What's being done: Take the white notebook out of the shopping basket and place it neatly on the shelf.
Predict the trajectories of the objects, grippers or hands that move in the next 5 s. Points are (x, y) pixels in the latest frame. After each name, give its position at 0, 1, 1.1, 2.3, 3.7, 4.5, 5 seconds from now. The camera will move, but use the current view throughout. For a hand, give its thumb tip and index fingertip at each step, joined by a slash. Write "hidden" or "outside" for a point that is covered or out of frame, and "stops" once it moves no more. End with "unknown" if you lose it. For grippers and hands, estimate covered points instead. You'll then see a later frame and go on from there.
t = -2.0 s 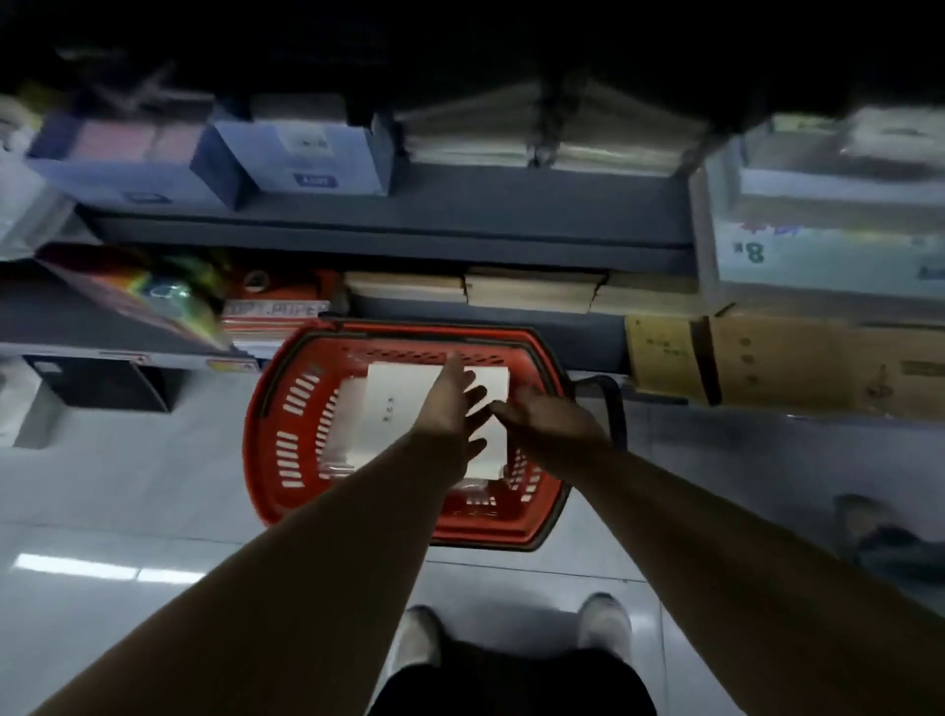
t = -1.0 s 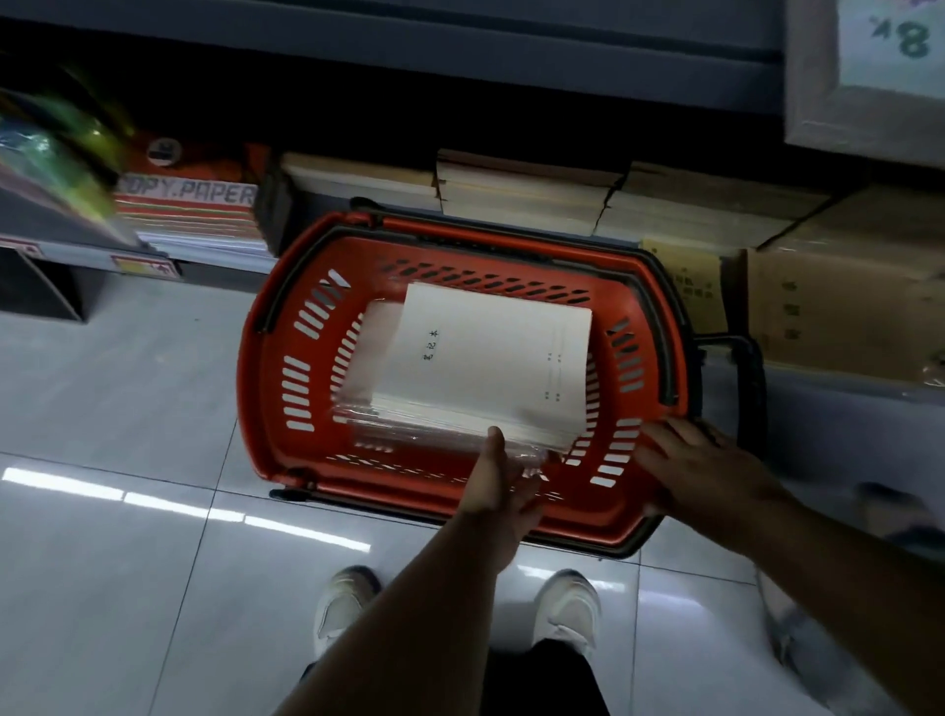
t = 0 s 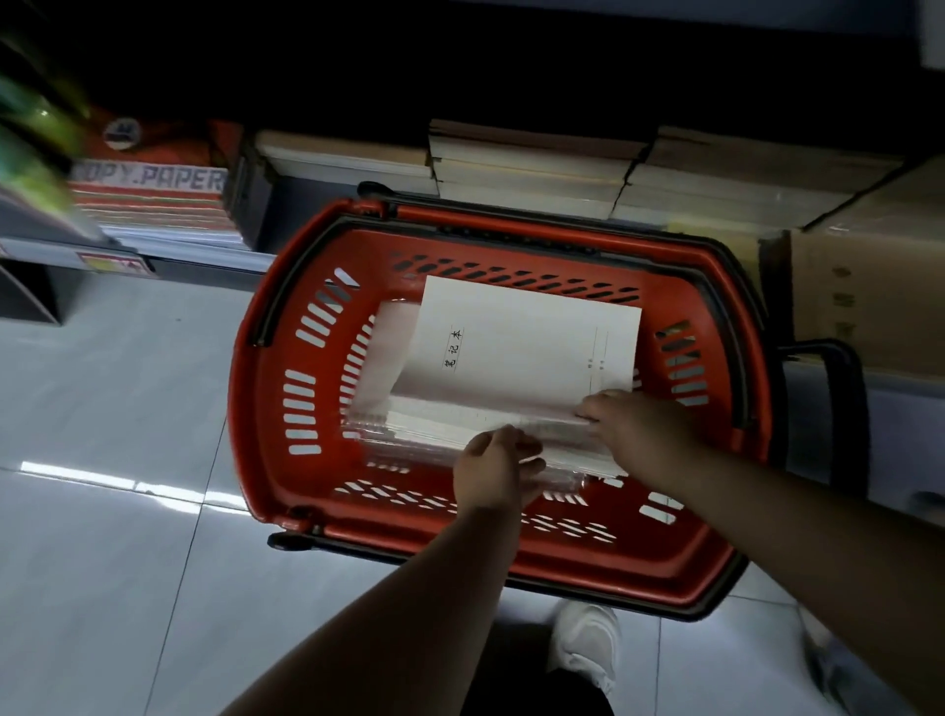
white notebook: (520, 351) (477, 397) (466, 400) (490, 309) hidden hidden hidden
left hand: (509, 437)/(528, 435) (467, 456)/(463, 458) (460, 455)/(450, 463) (395, 291)/(390, 360) unknown
right hand: (595, 420)/(572, 404) (539, 441)/(551, 430) (558, 427)/(576, 381) (674, 290)/(661, 270) unknown

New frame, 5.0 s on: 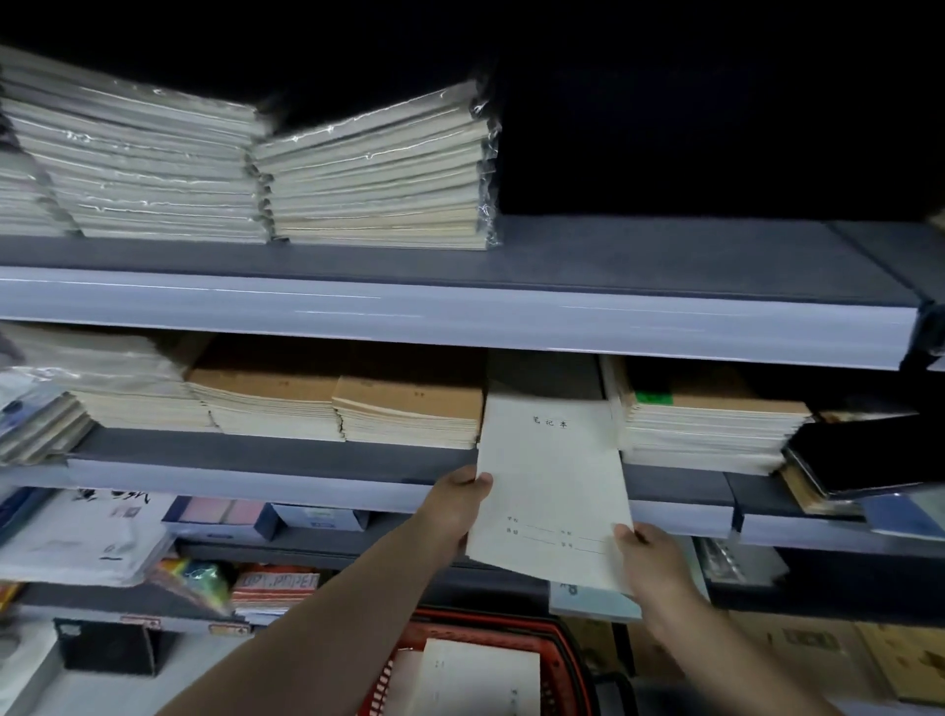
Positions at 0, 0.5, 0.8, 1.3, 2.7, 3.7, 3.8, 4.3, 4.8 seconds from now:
white notebook: (549, 484) (551, 436) (551, 426) (547, 404) (548, 392) (548, 392) (548, 392) hidden hidden
left hand: (485, 475)/(501, 477) (498, 496)/(501, 480) (497, 480)/(499, 470) (508, 453)/(506, 461) (479, 444)/(493, 462) (394, 572)/(418, 588) (395, 589)/(423, 605) (411, 638)/(441, 652) (426, 688)/(442, 703)
right hand: (618, 519)/(611, 523) (613, 464)/(608, 472) (589, 473)/(585, 482) (577, 447)/(574, 447) (574, 439)/(545, 463) (469, 568)/(446, 589) (466, 583)/(443, 606) (475, 634)/(459, 656) (464, 676)/(458, 702)

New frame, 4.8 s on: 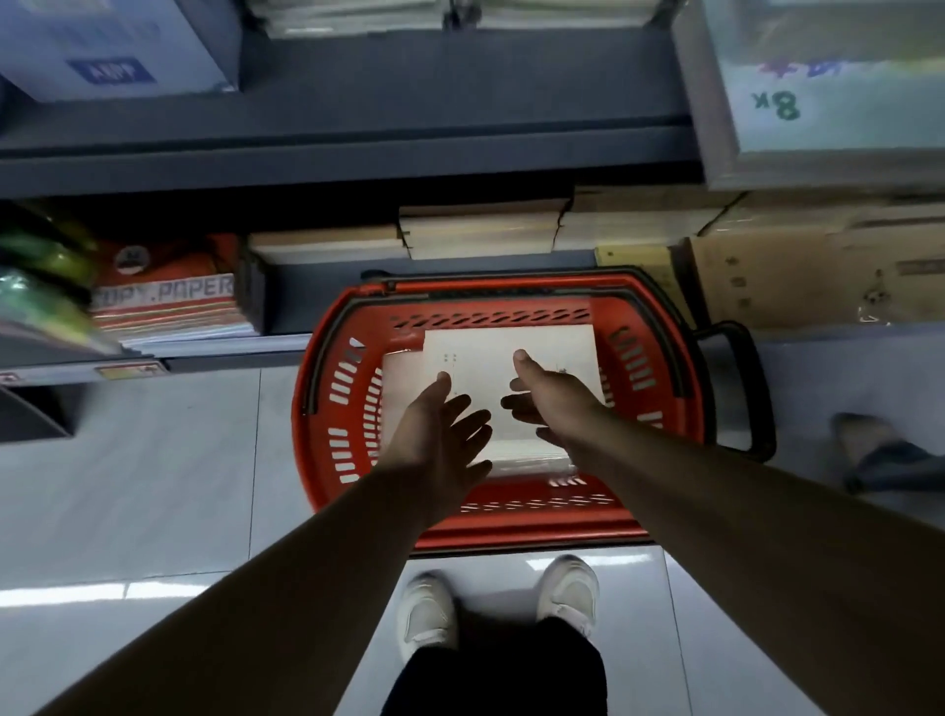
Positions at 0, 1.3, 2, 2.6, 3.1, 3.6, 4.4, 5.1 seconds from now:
white notebook: (505, 388) (509, 377) (513, 408) (519, 436) (516, 412) (538, 327) outside outside
left hand: (451, 375)/(478, 395) (482, 438)/(510, 448) (491, 457)/(500, 452) (464, 456)/(470, 443) (453, 421)/(454, 414) (434, 304)/(448, 301) unknown
right hand: (512, 352)/(501, 390) (527, 412)/(525, 417) (545, 384)/(564, 344) (557, 418)/(565, 421) (576, 397)/(588, 410) (678, 320)/(676, 345) unknown

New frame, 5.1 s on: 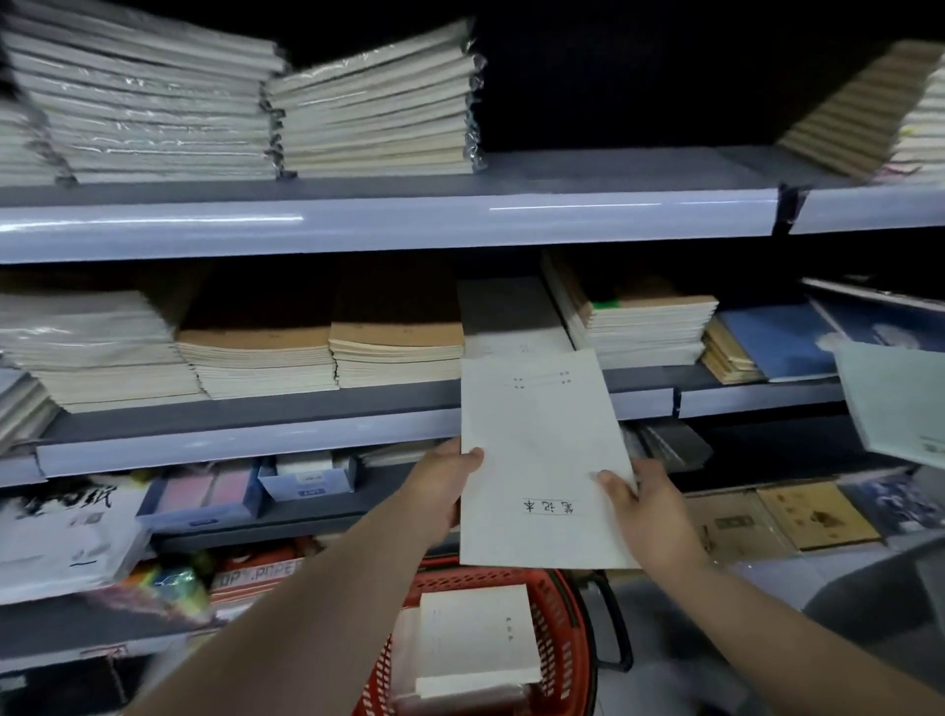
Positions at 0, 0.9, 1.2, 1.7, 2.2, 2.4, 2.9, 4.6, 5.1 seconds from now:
white notebook: (542, 458) (554, 435) (536, 447) (516, 416) (465, 367) (468, 366) (525, 405) (529, 351) (530, 359)
left hand: (480, 454)/(491, 445) (487, 420)/(501, 422) (422, 387)/(442, 396) (440, 376)/(457, 407) (415, 377)/(416, 385) (433, 393)/(437, 391) (448, 431)/(451, 436) (491, 399)/(506, 407) (491, 410)/(522, 425)
right hand: (603, 470)/(613, 470) (606, 441)/(607, 442) (585, 422)/(586, 418) (545, 350)/(539, 333) (539, 354)/(586, 317) (524, 394)/(520, 403) (577, 429)/(565, 418) (579, 367)/(586, 369) (586, 372)/(591, 374)

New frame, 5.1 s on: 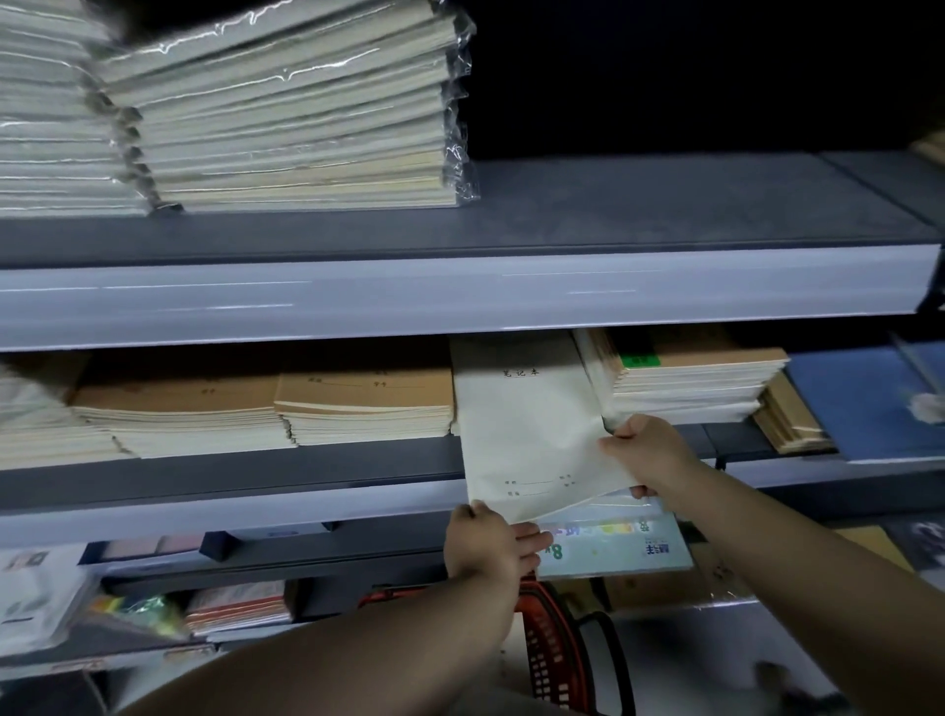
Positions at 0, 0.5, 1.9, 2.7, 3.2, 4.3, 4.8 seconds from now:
white notebook: (534, 431) (527, 431) (524, 382) (514, 359) (525, 371) stops
left hand: (480, 500)/(520, 518) (466, 507)/(504, 522) (469, 415)/(496, 440) (474, 414)/(489, 433) (455, 451)/(494, 468) (435, 621)/(449, 638) unknown
right hand: (605, 440)/(612, 446) (600, 449)/(606, 458) (554, 416)/(539, 437) (560, 422)/(544, 431) (552, 437)/(526, 467) (509, 643)/(512, 671) unknown

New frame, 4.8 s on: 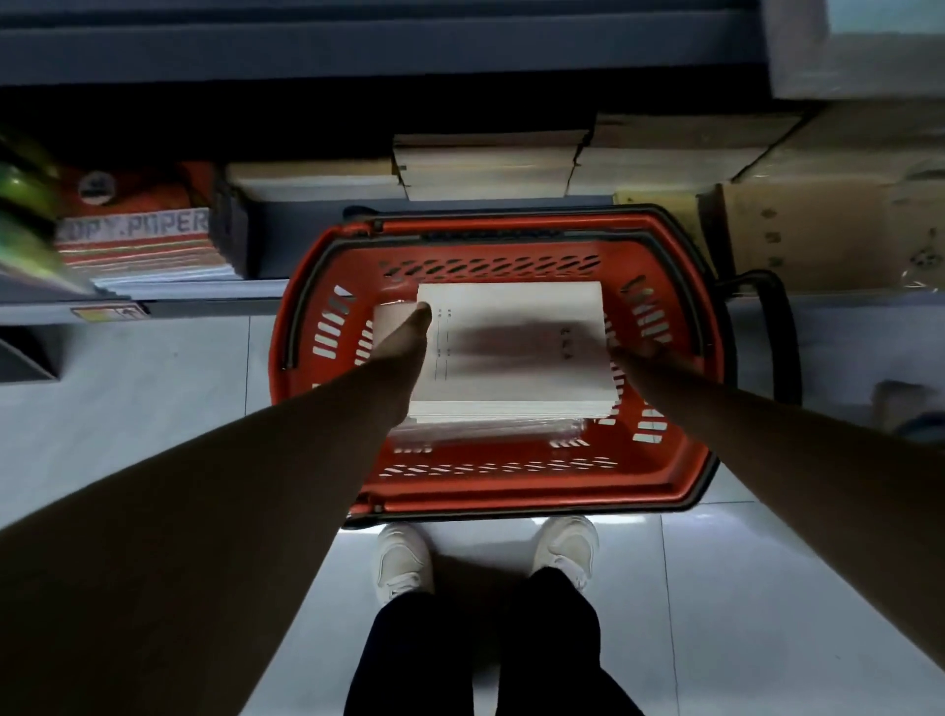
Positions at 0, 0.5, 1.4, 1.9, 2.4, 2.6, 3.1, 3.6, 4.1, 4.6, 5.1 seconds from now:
white notebook: (511, 344) (511, 344) (531, 341) (528, 306) (633, 214) (780, 105) hidden hidden hidden hidden hidden

